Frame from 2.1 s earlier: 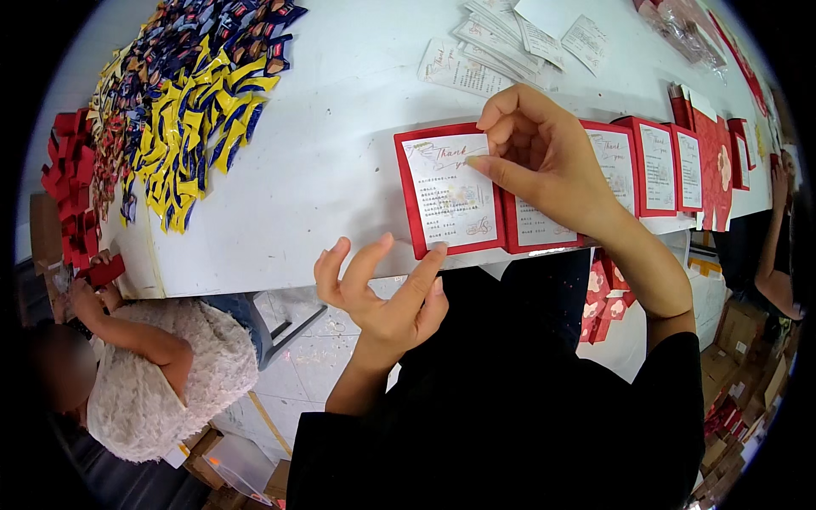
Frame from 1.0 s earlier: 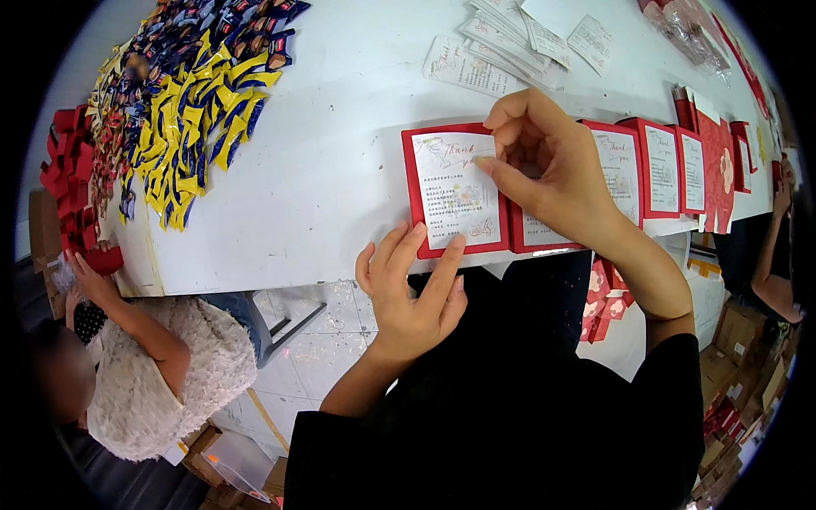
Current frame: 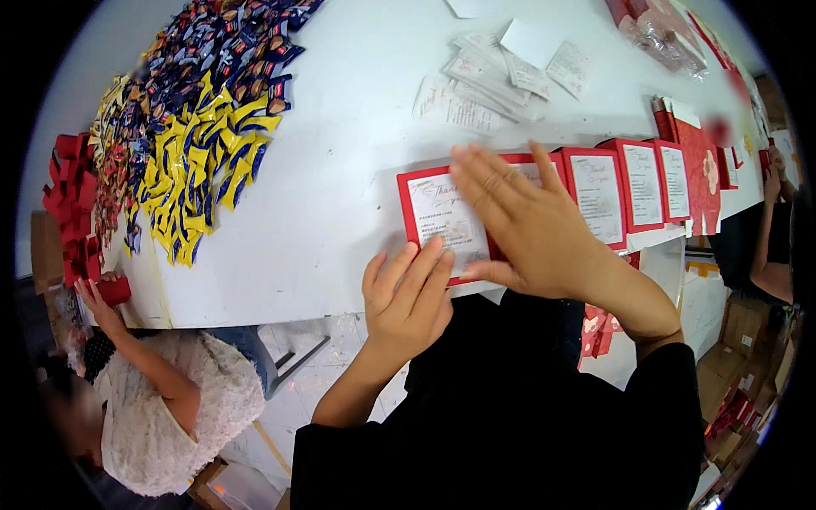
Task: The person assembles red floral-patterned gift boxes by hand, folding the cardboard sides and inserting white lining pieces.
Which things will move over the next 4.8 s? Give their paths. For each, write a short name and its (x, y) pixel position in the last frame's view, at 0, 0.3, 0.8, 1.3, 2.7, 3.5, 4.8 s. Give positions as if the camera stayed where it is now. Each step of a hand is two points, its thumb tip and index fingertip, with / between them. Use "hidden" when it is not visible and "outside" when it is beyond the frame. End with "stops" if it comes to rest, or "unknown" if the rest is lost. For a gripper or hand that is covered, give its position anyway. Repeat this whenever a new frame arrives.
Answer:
red box with thank-you label: (445, 223) (445, 223) (444, 218) (429, 203) (408, 211) (742, 149) (741, 142)
red box with thank-you label: (529, 204) (529, 204) (529, 204) (529, 204) (529, 204) (764, 174) (755, 168)
red box with thank-you label: (594, 198) (594, 198) (594, 198) (594, 198) (594, 198) (777, 192) (763, 184)
red box with thank-you label: (640, 185) (640, 185) (632, 184) (638, 180) (764, 203) hidden hidden
red box with thank-you label: (673, 181) (673, 181) (667, 181) (672, 185) (772, 188) hidden hidden
left hand: (439, 287)/(441, 255) (434, 288)/(437, 251) (479, 289)/(485, 201) (473, 266)/(495, 193) (398, 251)/(377, 202) (735, 179)/(740, 118) (735, 152)/(724, 144)
right hand: (466, 270)/(463, 173) (494, 274)/(502, 158) (645, 232)/(636, 151) (647, 219)/(647, 150) (640, 241)/(648, 193) (762, 194)/(769, 191) (745, 225)/(744, 220)

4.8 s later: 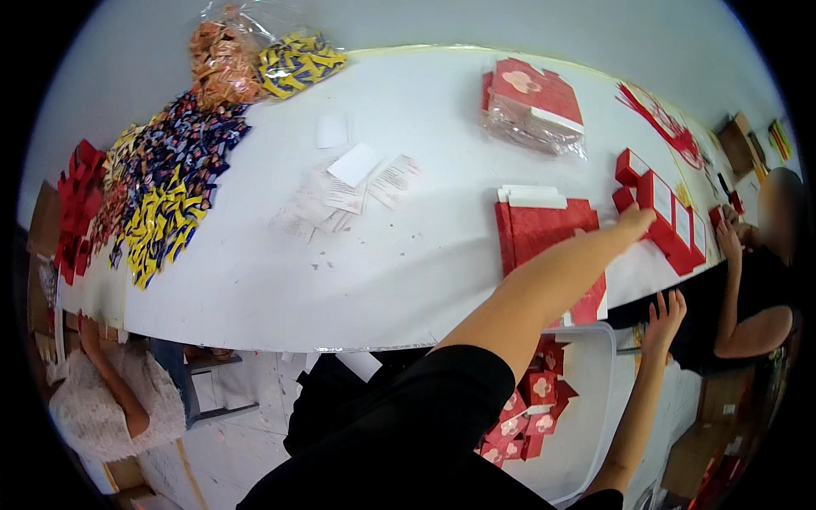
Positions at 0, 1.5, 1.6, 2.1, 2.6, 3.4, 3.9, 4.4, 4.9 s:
red box with thank-you label: (657, 201) (650, 231) stops
red box with thank-you label: (696, 238) (688, 255) stops
red floral gift box: (555, 249) (555, 249) (555, 249) (580, 257) (540, 244) (535, 272) (370, 419) (356, 436) (354, 448)
left hand: (651, 217)/(642, 213) (326, 397)/(341, 392) (323, 411)/(338, 403) (305, 424)/(318, 418) (387, 436)/(402, 426) (373, 427)/(385, 418) (326, 427)/(315, 400) (312, 443)/(306, 421) (347, 501)/(293, 415)
right hand: (674, 296)/(677, 290) (577, 375)/(581, 368) (593, 323)/(601, 319) (591, 280)/(622, 291) (542, 273)/(595, 247) (541, 304)/(564, 300) (384, 460)/(386, 455) (424, 476)/(412, 453) (388, 465)/(384, 435)

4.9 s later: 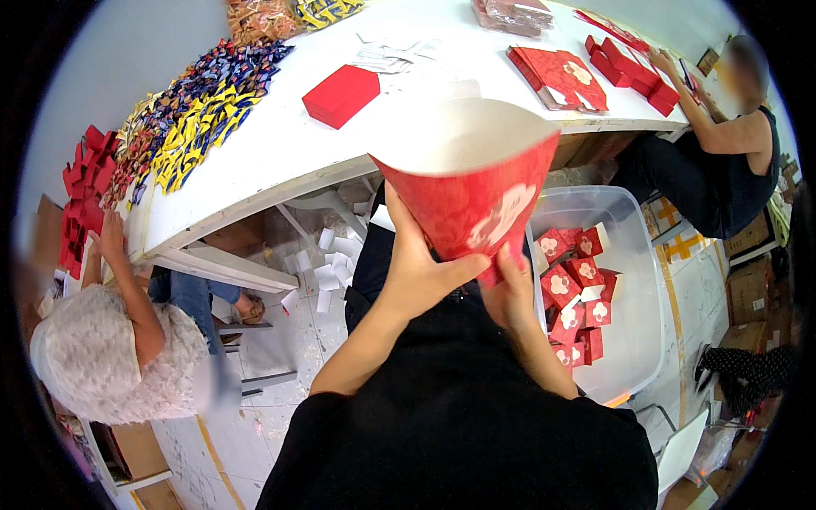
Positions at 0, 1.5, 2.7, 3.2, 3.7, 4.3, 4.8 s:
red floral gift box: (472, 198) (469, 229) (480, 230) (485, 226) (477, 247) (473, 243) (470, 242)
left hand: (488, 257)/(400, 162) (425, 212)/(432, 164) (461, 242)/(451, 213) (467, 251)/(466, 212) (442, 231)/(453, 219) (457, 247)/(452, 226) (451, 244)/(451, 224)
right hand: (503, 250)/(486, 224) (503, 298)/(502, 240) (500, 262)/(525, 217) (503, 266)/(544, 206) (496, 279)/(475, 262) (485, 250)/(495, 233) (486, 252)/(494, 239)

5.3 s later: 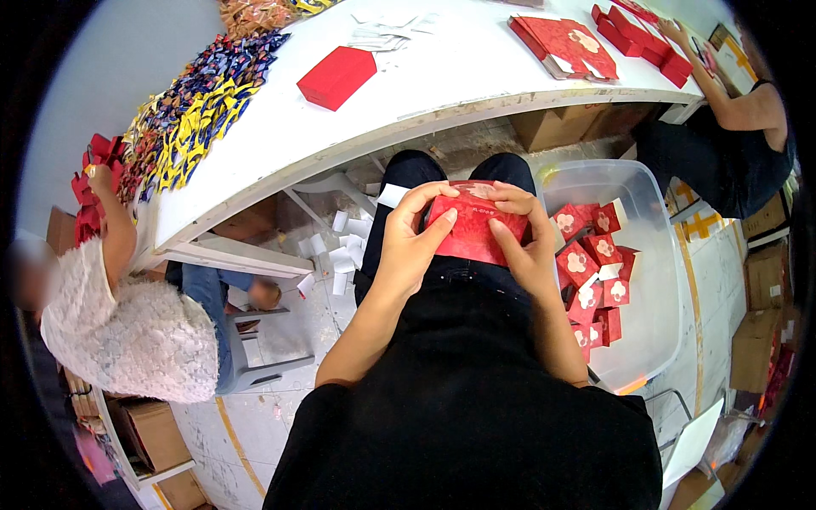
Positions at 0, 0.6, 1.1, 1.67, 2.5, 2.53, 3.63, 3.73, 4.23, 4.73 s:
red floral gift box: (473, 222) (466, 222) (463, 225) (457, 229) (457, 229) (457, 228) (480, 257) (484, 259) (493, 293) (505, 275)
left hand: (453, 221)/(452, 196) (446, 218)/(448, 198) (443, 212)/(448, 197) (436, 207)/(442, 200) (439, 208)/(440, 208) (440, 208)/(440, 207) (462, 252)/(476, 214) (466, 256)/(483, 220) (475, 280)/(513, 241) (501, 313)/(473, 200)
right hand: (493, 223)/(499, 209) (476, 224)/(494, 211) (476, 226)/(494, 214) (479, 229)/(487, 217) (468, 237)/(484, 232) (467, 237)/(484, 233) (527, 201)/(495, 206) (528, 213)/(494, 207) unknown

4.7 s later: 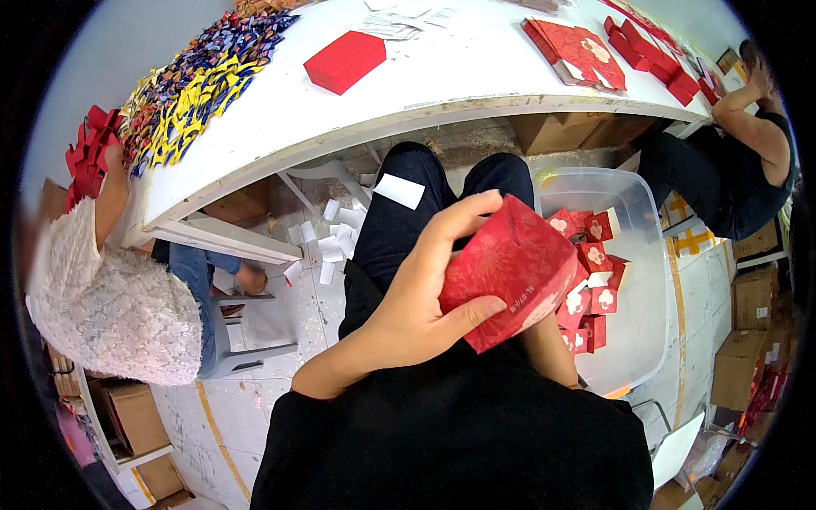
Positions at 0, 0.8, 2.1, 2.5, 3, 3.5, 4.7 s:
red floral gift box: (510, 272) (517, 276) (519, 255) (518, 257) (515, 256) (511, 253) (521, 267)
left hand: (502, 311)/(483, 193) (497, 291)/(505, 275) (515, 292)/(504, 248) (516, 287)/(505, 247) (515, 288)/(503, 248) (515, 292)/(509, 244) (516, 328)/(495, 277)

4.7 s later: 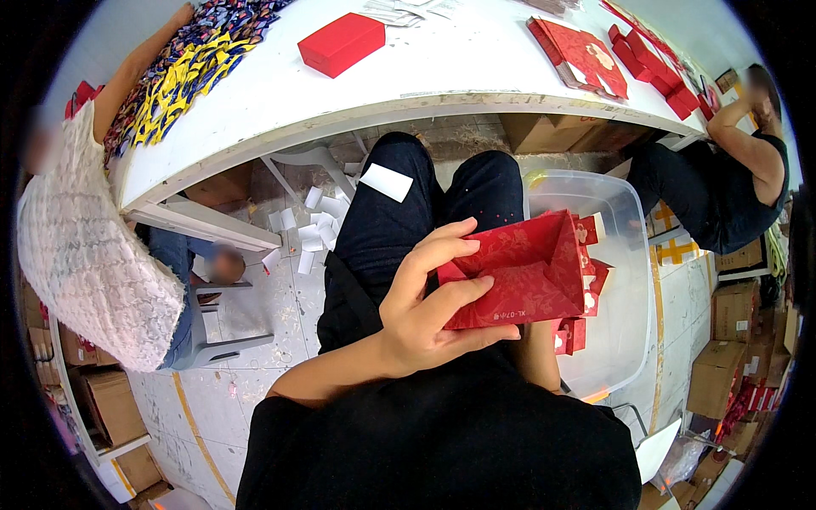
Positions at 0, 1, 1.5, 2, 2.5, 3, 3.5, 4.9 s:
red floral gift box: (514, 270) (511, 265) (508, 265) (508, 256) (447, 224) (451, 229) (422, 231) (435, 241)
left hand: (509, 336)/(491, 282) (513, 328)/(476, 248) (513, 327)/(489, 254) (485, 297)/(475, 201) (415, 221)/(394, 161) (423, 239)/(389, 175) (364, 233)/(357, 168) (382, 245)/(375, 179)
right hand: (538, 259)/(521, 223) (537, 256)/(521, 221) (529, 255)/(513, 221) (534, 231)/(518, 198) (541, 247)/(525, 225) (519, 238)/(519, 231) (549, 242)/(550, 240) (520, 230)/(526, 223)

